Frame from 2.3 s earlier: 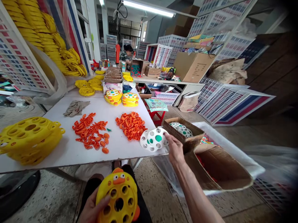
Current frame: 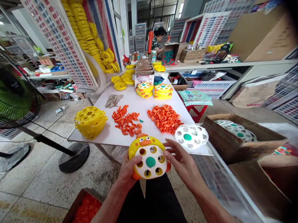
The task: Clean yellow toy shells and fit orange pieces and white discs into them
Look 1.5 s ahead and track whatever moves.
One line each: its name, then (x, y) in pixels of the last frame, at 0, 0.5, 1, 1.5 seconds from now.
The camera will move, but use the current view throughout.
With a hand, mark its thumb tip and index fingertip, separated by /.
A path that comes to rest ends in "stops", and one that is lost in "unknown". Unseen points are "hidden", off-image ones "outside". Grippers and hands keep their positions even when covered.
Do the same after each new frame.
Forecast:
white disc with green center: (150, 162) (152, 169) (146, 160) (140, 158)
left hand: (143, 156)/(139, 144) (145, 160)/(144, 153) (140, 152)/(140, 147) (149, 168)/(139, 139)
right hand: (162, 153)/(161, 142) (163, 153)/(158, 146) (160, 156)/(155, 146) (151, 157)/(153, 146)

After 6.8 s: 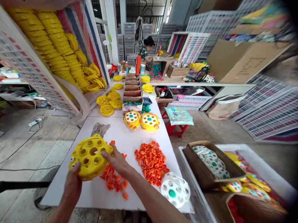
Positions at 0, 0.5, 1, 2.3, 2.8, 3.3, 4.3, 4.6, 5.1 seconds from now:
stack of yellow toy shells: (91, 157) (165, 137) (187, 135) (163, 125) stops
left hand: (83, 158)/(85, 152) (162, 134)/(155, 130) (186, 130)/(177, 127) (161, 121)/(156, 121) (160, 121)/(154, 120) (151, 134)/(146, 132) (151, 157)/(144, 147) (145, 153)/(142, 146) (140, 148)/(139, 145)

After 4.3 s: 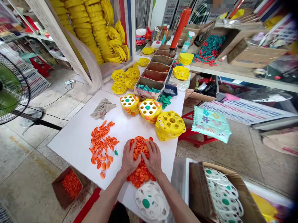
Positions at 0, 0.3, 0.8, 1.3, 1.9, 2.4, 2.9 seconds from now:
pile of orange plastic pieces: (141, 161) (138, 159) (135, 154) (135, 159) (134, 160) (134, 146) (134, 146)
left hand: (139, 155)/(135, 142) (134, 148)/(134, 140) (131, 141)/(132, 137) (131, 140)/(131, 137) (129, 142)/(129, 138) (154, 119)/(153, 113) (166, 103)/(166, 96)
right hand: (143, 153)/(146, 141) (140, 147)/(140, 139) (135, 139)/(133, 136) (134, 137)/(131, 136) (132, 140)/(130, 136) (186, 117)/(181, 112) (174, 100)/(167, 94)

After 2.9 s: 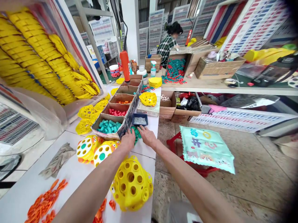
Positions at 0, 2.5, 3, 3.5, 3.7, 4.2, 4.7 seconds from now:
handful of green plastic pieces: (136, 133) (135, 141) (136, 139) (140, 132) (169, 159) hidden hidden
right hand: (145, 135)/(137, 128) (135, 144)/(135, 133) (136, 143)/(135, 131) (139, 136)/(139, 124) (164, 164)/(166, 145) unknown

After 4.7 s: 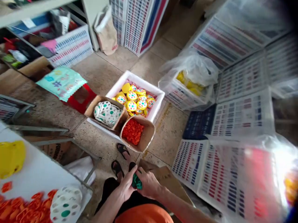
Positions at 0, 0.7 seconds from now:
handful of green plastic pieces: (137, 181) outside
left hand: (139, 167)/(142, 171) outside
right hand: (140, 191)/(135, 173) outside/(168, 221)

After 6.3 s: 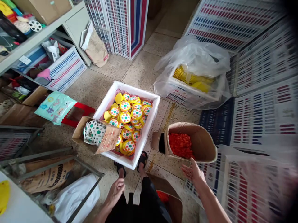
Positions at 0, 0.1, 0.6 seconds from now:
left hand: (126, 184)/(124, 182) (123, 186)/(121, 184) (121, 188)/(119, 187)

